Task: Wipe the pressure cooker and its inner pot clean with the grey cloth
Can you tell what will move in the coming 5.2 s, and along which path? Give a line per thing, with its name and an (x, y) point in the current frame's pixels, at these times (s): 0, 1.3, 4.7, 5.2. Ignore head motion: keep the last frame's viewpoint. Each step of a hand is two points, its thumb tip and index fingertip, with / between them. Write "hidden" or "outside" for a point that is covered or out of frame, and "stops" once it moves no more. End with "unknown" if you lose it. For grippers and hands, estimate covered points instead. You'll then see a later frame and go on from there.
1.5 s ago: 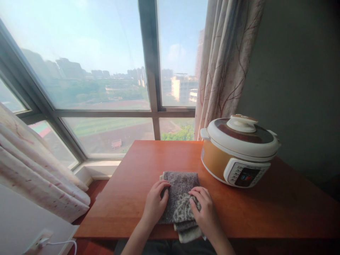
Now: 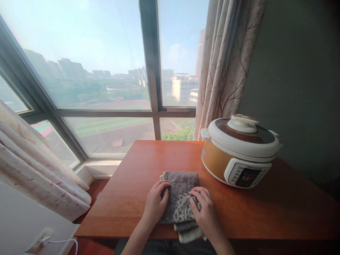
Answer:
white and gold pressure cooker: (236, 162) (236, 162) (155, 148) (143, 149)
white and brown cooker lid: (243, 135) (243, 135) (153, 124) (141, 126)
left hand: (167, 189)/(171, 187) (167, 189)/(172, 188) (129, 123)/(130, 124) unknown
right hand: (194, 199)/(189, 195) (194, 198)/(189, 195) (181, 131)/(179, 134) (169, 128)/(165, 132)

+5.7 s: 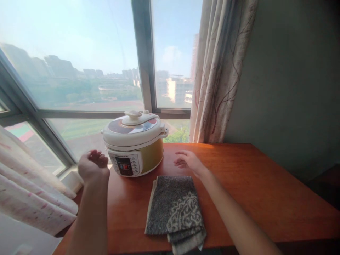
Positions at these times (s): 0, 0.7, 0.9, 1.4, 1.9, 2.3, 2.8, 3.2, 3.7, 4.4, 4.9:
right hand: (178, 157)/(174, 154) (185, 178)/(180, 175) (186, 179)/(180, 177) (185, 179)/(182, 176) stops

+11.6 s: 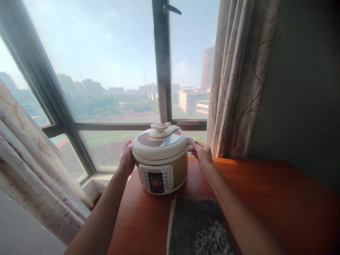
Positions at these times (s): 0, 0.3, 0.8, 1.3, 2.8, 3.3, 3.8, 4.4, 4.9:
white and gold pressure cooker: (161, 170) (181, 174) (200, 175) stops
white and brown cooker lid: (160, 142) (179, 142) (199, 143) (199, 143) (206, 134) (214, 137) (223, 141) (201, 143) (202, 145)
left hand: (136, 146)/(134, 141) (154, 147)/(151, 143) (170, 148)/(165, 146) (170, 147)/(167, 144) (173, 144)/(173, 139) stops
right hand: (191, 141)/(192, 141) (212, 139)/(214, 139) (233, 140)/(233, 141) (234, 145)/(234, 146) (200, 117)/(203, 116) unknown

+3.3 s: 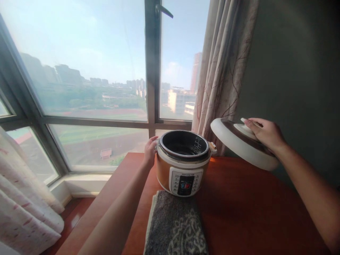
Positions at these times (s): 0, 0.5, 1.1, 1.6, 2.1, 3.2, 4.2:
white and brown cooker lid: (195, 137) (203, 140) (183, 143) (184, 144) (185, 141) stops
grey patterned cloth: (175, 226) (175, 226) (175, 226) (175, 226) (175, 226) (183, 229) (180, 229)
left hand: (158, 142)/(158, 138) (158, 142)/(158, 138) (157, 142)/(158, 138) (157, 143)/(158, 138) (157, 143)/(157, 138) (180, 219)/(181, 221) (174, 216)/(173, 227)

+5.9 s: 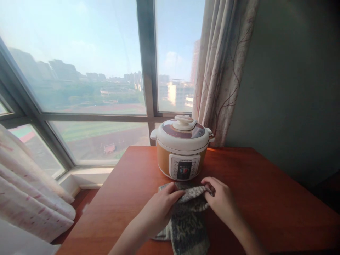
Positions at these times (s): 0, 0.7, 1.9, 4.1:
grey patterned cloth: (187, 214) (183, 200) (185, 108) (186, 130)
left hand: (174, 205)/(188, 198) (171, 169)/(172, 170) (171, 70)/(171, 69) (157, 135)/(159, 136)
right hand: (207, 193)/(202, 189) (209, 182)/(209, 182) (197, 71)/(201, 67) (194, 143)/(187, 133)

